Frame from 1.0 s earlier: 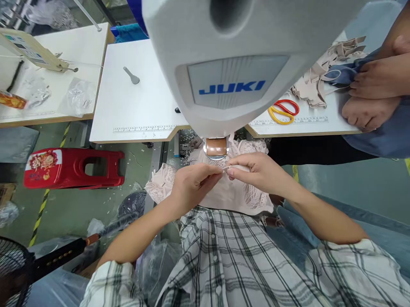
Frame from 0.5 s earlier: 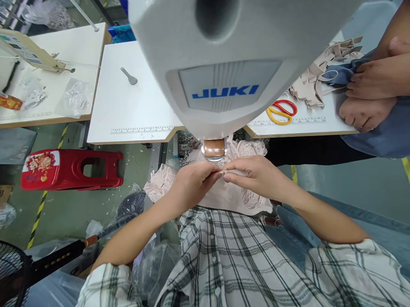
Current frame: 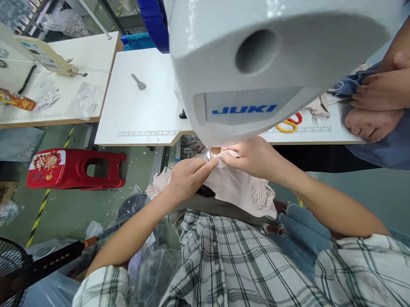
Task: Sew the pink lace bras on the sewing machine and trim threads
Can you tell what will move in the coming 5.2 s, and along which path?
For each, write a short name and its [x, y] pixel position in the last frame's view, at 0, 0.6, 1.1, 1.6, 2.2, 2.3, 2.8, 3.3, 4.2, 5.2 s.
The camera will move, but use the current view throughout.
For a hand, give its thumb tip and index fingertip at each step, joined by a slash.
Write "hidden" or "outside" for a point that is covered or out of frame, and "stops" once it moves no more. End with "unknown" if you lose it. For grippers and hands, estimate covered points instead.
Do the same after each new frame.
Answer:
pink lace bra: [238, 186] [230, 183] [238, 181] [245, 177] [250, 177] [253, 178] [250, 178] [245, 177] [207, 202] [223, 200]
left hand: [208, 164]/[217, 161] [201, 164]/[216, 158] [210, 165]/[220, 155] [212, 162]/[218, 160] [214, 161]/[222, 155] [215, 161]/[223, 154] [212, 161]/[219, 154] [213, 164]/[209, 163] [195, 177]/[199, 184] [210, 176]/[207, 190]
right hand: [227, 153]/[237, 162] [227, 159]/[221, 154] [233, 157]/[225, 146] [232, 145]/[222, 143] unknown

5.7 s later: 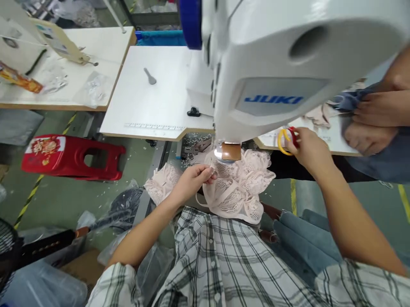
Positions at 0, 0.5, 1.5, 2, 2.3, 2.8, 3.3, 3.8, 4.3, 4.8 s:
pink lace bra: [227, 194] [216, 198] [215, 194] [222, 186] [232, 190] [243, 191] [251, 183] [252, 175] [252, 173] [254, 172]
red and yellow scissors: [286, 139] [233, 192] [226, 186] [263, 174] [284, 121] [292, 123] stops
left hand: [216, 167]/[216, 177] [212, 170]/[215, 179] [209, 166]/[208, 174] [198, 163]/[202, 162] [202, 163]/[206, 163] [234, 169]/[225, 178] [238, 161]/[233, 173] [227, 155]/[228, 151] stops
right hand: [283, 143]/[286, 136] [231, 198]/[231, 185] [226, 191]/[224, 180] [257, 172]/[258, 167] [280, 130]/[278, 127] [244, 198]/[246, 186] [247, 153]/[247, 160] [236, 132]/[239, 136] [237, 130]/[241, 134] [237, 128]/[236, 130]

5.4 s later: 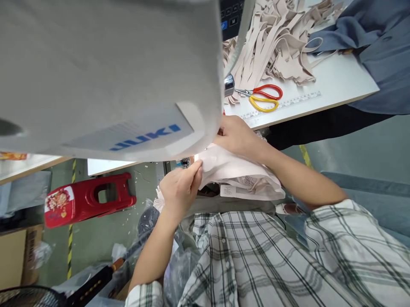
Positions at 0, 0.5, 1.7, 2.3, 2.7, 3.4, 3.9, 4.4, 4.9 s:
pink lace bra: [238, 173] [242, 172] [229, 197] [225, 208] [210, 226] [242, 245] [230, 225] [218, 228] [214, 234]
pink bra strap: hidden hidden hidden hidden hidden hidden [265, 59] [230, 183] [224, 196]
left hand: [198, 168]/[200, 164] [208, 169]/[212, 166] [218, 197]/[213, 183] [206, 205]/[213, 202] [179, 241]/[189, 241] [238, 228]/[229, 209] [224, 203]/[219, 209] [216, 199]/[217, 195] [222, 202]/[211, 214]
right hand: [205, 134]/[208, 137] [209, 131]/[211, 134] [219, 189]/[220, 190] [228, 207]/[221, 206] [247, 216]/[242, 199] [228, 222]/[236, 221] [256, 74]/[263, 70] [222, 197]/[228, 197] [227, 200]/[233, 198]

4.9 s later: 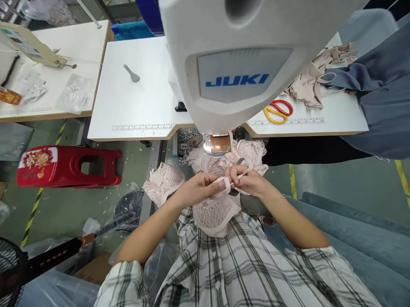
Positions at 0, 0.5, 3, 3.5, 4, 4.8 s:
pink lace bra: [215, 211] [217, 206] [224, 172] [224, 172] [225, 171] [227, 168]
left hand: [230, 183]/[214, 194] [223, 182]/[209, 193] [216, 147]/[223, 143] [216, 146]/[223, 145] [211, 149]/[217, 145] [212, 154]/[217, 147]
right hand: [233, 184]/[237, 185] [231, 170]/[225, 174] unknown

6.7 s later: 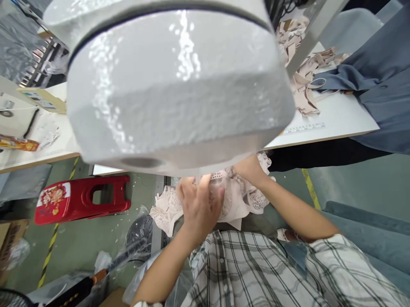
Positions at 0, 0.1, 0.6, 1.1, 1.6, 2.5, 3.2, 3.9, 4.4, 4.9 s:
pink lace bra: [228, 199] [225, 198] [219, 199] [222, 199] [228, 205] [235, 214] [238, 233] [232, 240] [201, 222] [194, 204]
pink bra strap: hidden hidden hidden hidden [221, 167] [224, 170] [229, 181] [225, 187] [95, 206] [120, 203]
left hand: [218, 186]/[210, 171] [212, 184]/[202, 170] [198, 177]/[198, 176] [200, 183]/[196, 176] [204, 189]/[200, 181] [211, 196]/[210, 192] [226, 198]/[224, 203] [222, 201]/[227, 204] [34, 199]/[28, 207] [121, 189]/[114, 194]

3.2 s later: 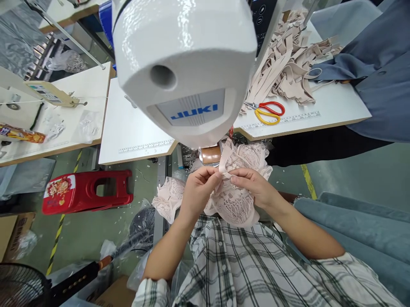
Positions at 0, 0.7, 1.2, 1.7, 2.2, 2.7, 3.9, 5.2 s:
pink lace bra: [233, 201] [228, 208] [200, 198] [194, 184] [206, 188] [199, 185] [192, 183] [193, 181]
pink bra strap: [225, 158] [222, 164] [104, 185] [127, 183] [164, 177] [199, 171] [206, 192] [206, 183]
left hand: [222, 172]/[221, 178] [219, 173]/[224, 179] [51, 175]/[47, 179] [127, 171]/[121, 175] [201, 186]/[198, 190] [208, 191]/[214, 194] [202, 196]/[204, 192] [205, 187]/[206, 184]
right hand: [229, 179]/[224, 182] [221, 185]/[216, 189] [218, 195]/[220, 201] [214, 185]/[219, 182] [198, 193]/[200, 195] [201, 175]/[203, 177] [211, 188]/[214, 185] [207, 184]/[206, 187]

